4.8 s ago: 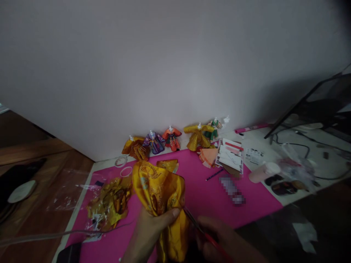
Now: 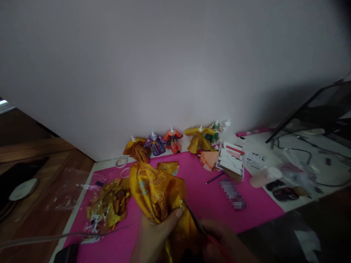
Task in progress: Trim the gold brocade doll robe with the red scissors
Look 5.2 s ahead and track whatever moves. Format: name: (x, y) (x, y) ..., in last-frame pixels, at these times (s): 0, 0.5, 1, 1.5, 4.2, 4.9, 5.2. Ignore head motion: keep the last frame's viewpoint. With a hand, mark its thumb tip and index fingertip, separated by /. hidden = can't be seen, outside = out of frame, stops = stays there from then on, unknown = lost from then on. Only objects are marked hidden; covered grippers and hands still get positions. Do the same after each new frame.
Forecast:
left hand: (183, 206)/(175, 199) (183, 208)/(175, 200) (185, 206)/(176, 198) (185, 206)/(179, 203) (181, 208)/(179, 198) (179, 209)/(178, 197) (176, 205)/(174, 192)

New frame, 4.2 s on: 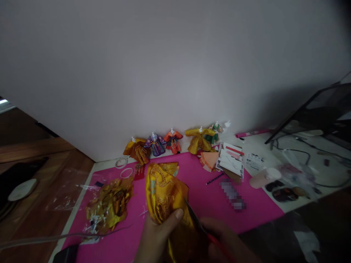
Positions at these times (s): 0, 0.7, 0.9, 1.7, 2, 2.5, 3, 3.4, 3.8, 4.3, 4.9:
red-handled scissors: (205, 232) (203, 231) (203, 231) (204, 232) (203, 231) (203, 229) (204, 227) stops
left hand: (183, 208)/(180, 198) (180, 208)/(179, 197) (177, 204)/(175, 191) (177, 203)/(175, 191) (178, 202)/(174, 189) (180, 204)/(177, 192) (183, 208)/(181, 201) (184, 208)/(181, 200) (185, 206)/(180, 198) (185, 206)/(179, 198) (185, 208)/(180, 195)

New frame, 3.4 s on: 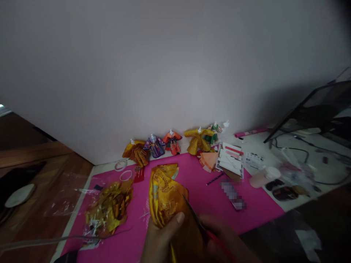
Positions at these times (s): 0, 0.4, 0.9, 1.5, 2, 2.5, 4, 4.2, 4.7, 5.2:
gold brocade doll robe: (173, 207) (173, 208) (173, 208) (172, 208) (174, 210) (175, 212) (180, 217) stops
left hand: (184, 211)/(181, 202) (184, 209)/(179, 201) (185, 209)/(179, 200) (184, 211)/(179, 197) (169, 209)/(172, 201) (172, 199)/(173, 196) (183, 204)/(182, 198) (184, 203)/(181, 196) stops

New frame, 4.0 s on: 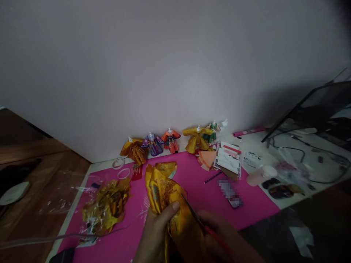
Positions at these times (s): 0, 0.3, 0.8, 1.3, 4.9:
right hand: (199, 240)/(183, 221) (198, 241)/(181, 226) (205, 242)/(183, 235) (206, 241)/(182, 234) (195, 235)/(177, 228)

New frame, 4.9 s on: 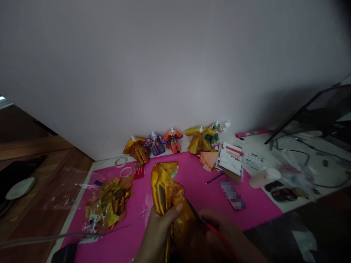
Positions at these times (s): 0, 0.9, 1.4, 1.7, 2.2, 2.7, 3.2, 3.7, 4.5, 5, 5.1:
gold brocade doll robe: (178, 216) (178, 204) (178, 204) (178, 204) (178, 202) (178, 207) (180, 210) (181, 211) (185, 214) stops
red-handled scissors: (206, 224) (208, 223) (208, 222) (208, 222) (208, 223) (209, 222) (211, 225) (212, 225) (212, 222) stops
left hand: (184, 202)/(182, 196) (189, 205)/(184, 197) (187, 205)/(183, 194) (187, 204)/(184, 193) (185, 204)/(183, 197) (177, 196)/(177, 193) (182, 198)/(180, 192) (185, 197)/(184, 190) (190, 198)/(188, 191) (190, 198)/(191, 193) (190, 198)/(190, 193)

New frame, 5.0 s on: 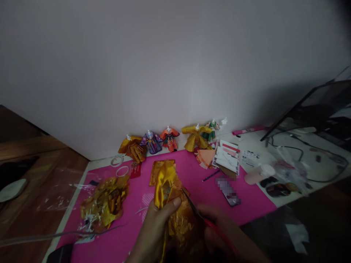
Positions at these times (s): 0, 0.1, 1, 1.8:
right hand: (194, 239)/(181, 230) (195, 237)/(181, 225) (200, 231)/(186, 214) (200, 231)/(186, 214)

